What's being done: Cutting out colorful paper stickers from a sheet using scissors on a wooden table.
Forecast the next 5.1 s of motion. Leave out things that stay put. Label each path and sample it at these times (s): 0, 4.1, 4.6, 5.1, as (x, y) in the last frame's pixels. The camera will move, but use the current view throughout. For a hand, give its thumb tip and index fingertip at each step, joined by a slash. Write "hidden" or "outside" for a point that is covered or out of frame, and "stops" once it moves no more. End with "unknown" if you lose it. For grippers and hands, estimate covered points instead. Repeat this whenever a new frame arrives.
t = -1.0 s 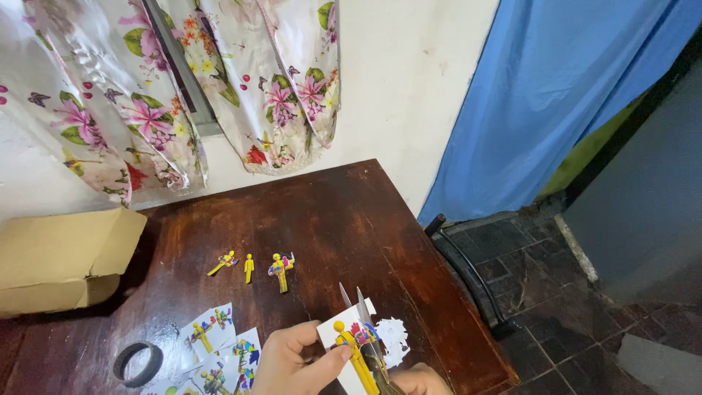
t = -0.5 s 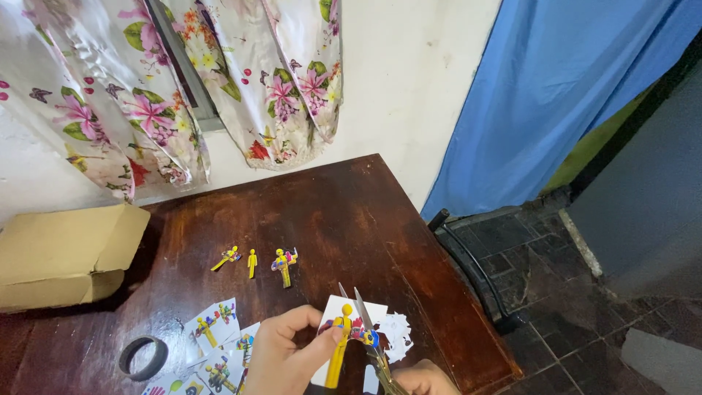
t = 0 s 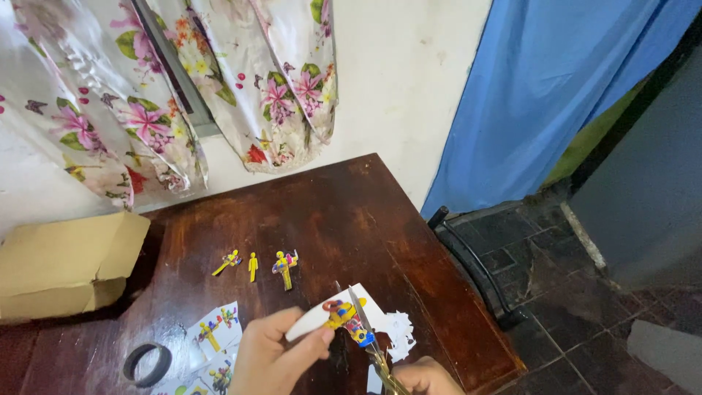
gold-handled scissors: (373, 348) hidden hidden (389, 348)
yellow figure sticker on white paper: (340, 317) (349, 324) (358, 333) (367, 338)
left hand: (326, 332)/(327, 334) (339, 323)/(342, 328) (347, 333)/(347, 343) (358, 340)/(356, 347)

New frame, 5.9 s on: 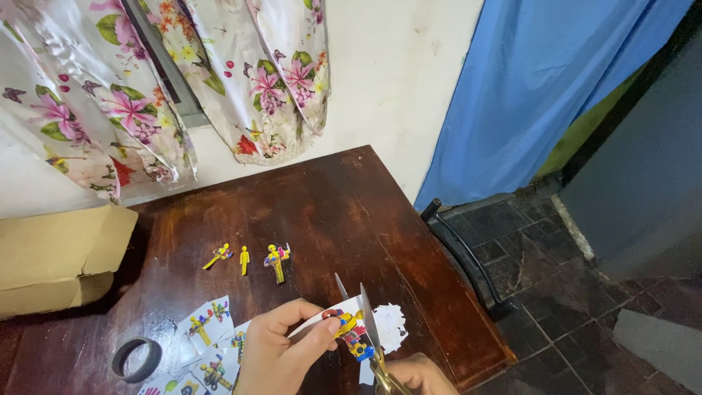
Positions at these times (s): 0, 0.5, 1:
left hand: (332, 321)/(336, 322) (343, 340)/(341, 348) (329, 325)/(331, 332)

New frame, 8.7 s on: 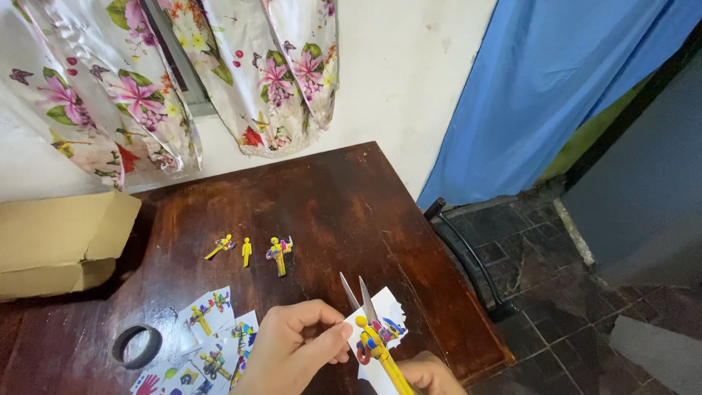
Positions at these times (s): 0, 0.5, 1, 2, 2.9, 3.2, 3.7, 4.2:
gold-handled scissors: (373, 334) (376, 350) (376, 349) (377, 350) (376, 347) (375, 347) (368, 354) (357, 357)
yellow figure sticker on white paper: (374, 345) (359, 351) (351, 344) (347, 344) (334, 318) (334, 311) stops
left hand: (347, 327)/(350, 334) (339, 325)/(339, 327) (343, 337)/(343, 324) (341, 340)/(340, 341) (327, 333)/(332, 314) (325, 319)/(329, 318) (318, 316)/(319, 317) (316, 309)/(316, 310)
right hand: (392, 386)/(376, 381) outside outside outside (387, 393)/outside outside outside outside

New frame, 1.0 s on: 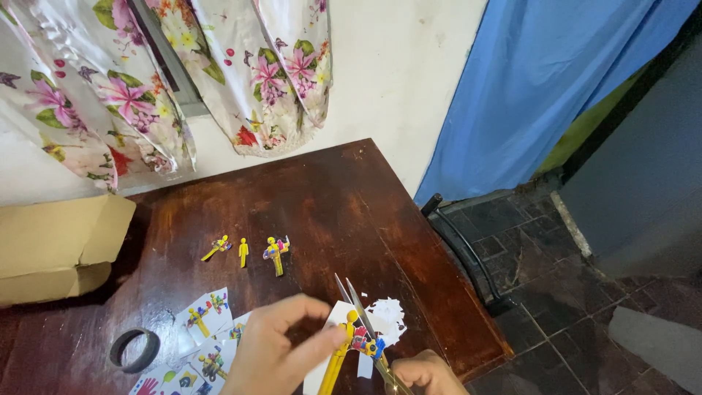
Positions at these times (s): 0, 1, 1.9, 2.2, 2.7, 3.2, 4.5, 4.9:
gold-handled scissors: (373, 345) (374, 345) (373, 342) (372, 342) (365, 350) (354, 352) (356, 349) (364, 341)
yellow figure sticker on white paper: (346, 339) (342, 339) (328, 313) (329, 306) (325, 304) (328, 305) (351, 312) (341, 311)
left hand: (337, 332)/(337, 319) (336, 335)/(336, 336) (322, 329)/(327, 309) (320, 315)/(324, 314) (313, 312)/(314, 313) (311, 306)/(311, 306) (331, 321)/(327, 322) (337, 334)/(335, 332)

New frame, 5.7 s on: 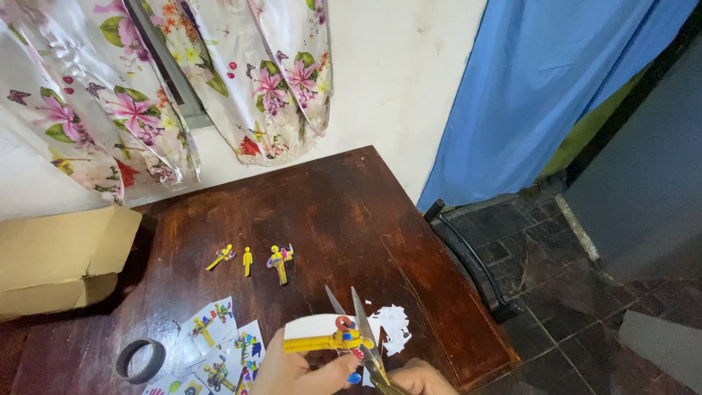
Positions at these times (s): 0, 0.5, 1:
left hand: (357, 355)/(358, 331) (333, 343)/(333, 353) (326, 335)/(330, 331)

